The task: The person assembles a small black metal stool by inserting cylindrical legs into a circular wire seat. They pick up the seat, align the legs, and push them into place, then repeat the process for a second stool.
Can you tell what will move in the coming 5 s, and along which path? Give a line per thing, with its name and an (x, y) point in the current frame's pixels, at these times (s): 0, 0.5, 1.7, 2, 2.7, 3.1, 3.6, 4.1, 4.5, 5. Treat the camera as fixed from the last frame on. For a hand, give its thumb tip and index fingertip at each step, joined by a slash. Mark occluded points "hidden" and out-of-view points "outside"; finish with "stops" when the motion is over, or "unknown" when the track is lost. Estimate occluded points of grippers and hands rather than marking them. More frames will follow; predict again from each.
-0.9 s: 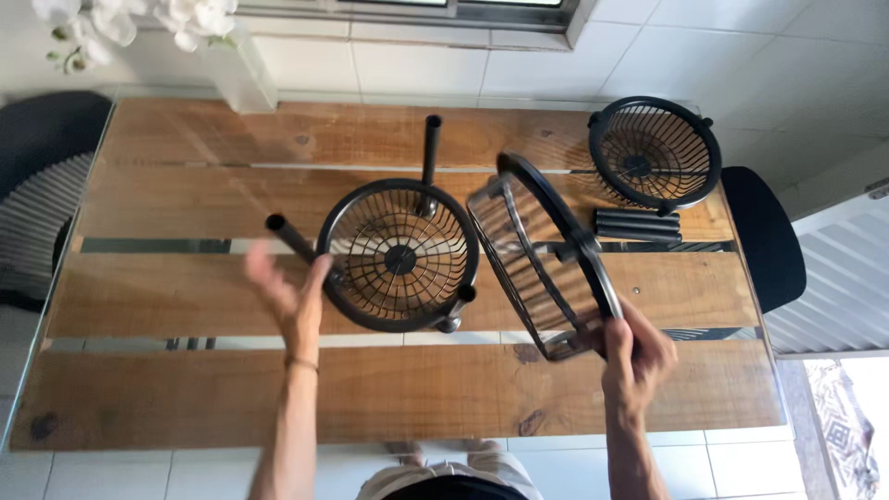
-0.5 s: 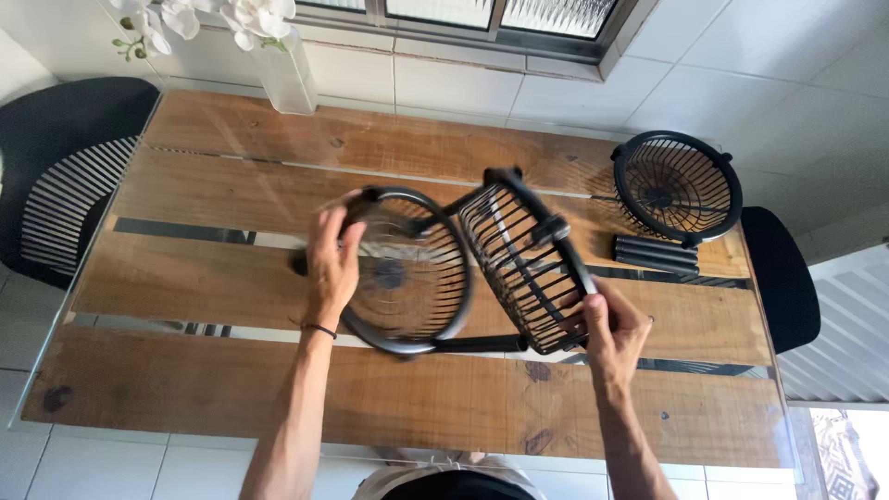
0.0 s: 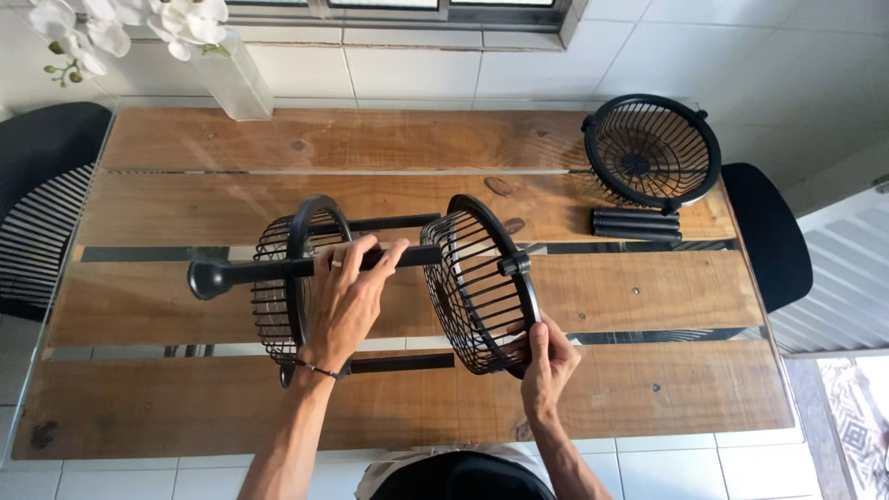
black wire basket with three legs: (317, 285) (338, 287) (400, 259) (400, 259) (407, 263) (395, 268) (388, 276) (379, 278) (393, 281) (384, 290)
round black wire basket: (482, 285) (524, 282) (581, 275) (586, 279) (571, 311) (544, 313) (485, 281) (484, 271) (494, 257) (491, 256)
left hand: (380, 272)/(402, 241) (423, 286)/(443, 256) (629, 336)/(637, 280) (635, 351)/(638, 288) (489, 291)/(528, 259) (480, 278)/(500, 245) (467, 275)/(480, 256) (457, 274)/(467, 256) (463, 269)/(466, 250) (450, 258)/(472, 226)
right hand: (542, 322)/(524, 310) (581, 336)/(559, 322) (626, 352)/(604, 335) (630, 359)/(604, 341) (618, 376)/(597, 356) (590, 370)/(572, 350) (523, 334)/(514, 316) (511, 326)/(509, 305) (505, 314)/(509, 292) (486, 311)/(493, 280)

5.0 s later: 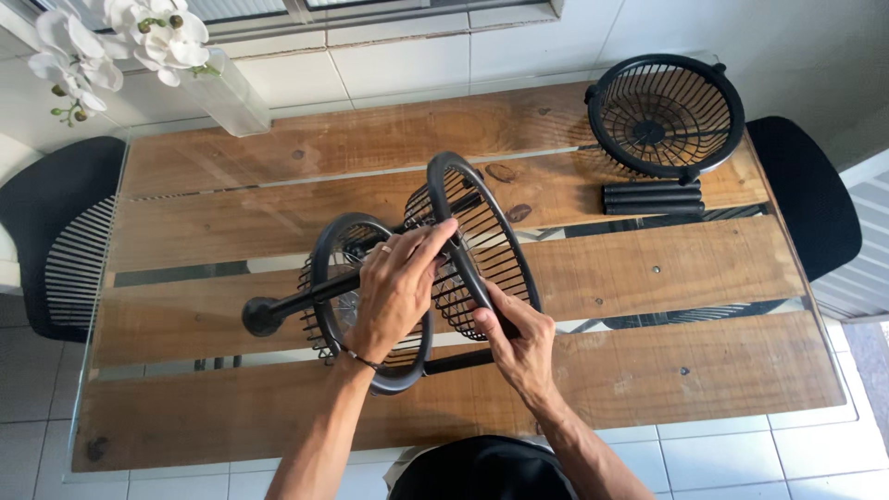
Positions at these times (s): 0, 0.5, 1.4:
black wire basket with three legs: (350, 301) (378, 302) (383, 279)
round black wire basket: (474, 250) (448, 216) (421, 196)
left hand: (434, 256)/(448, 222) (375, 236)/(374, 197) (332, 212)/(317, 171)
right hand: (472, 308)/(479, 274) (550, 294)/(543, 261) (518, 283)/(524, 255)

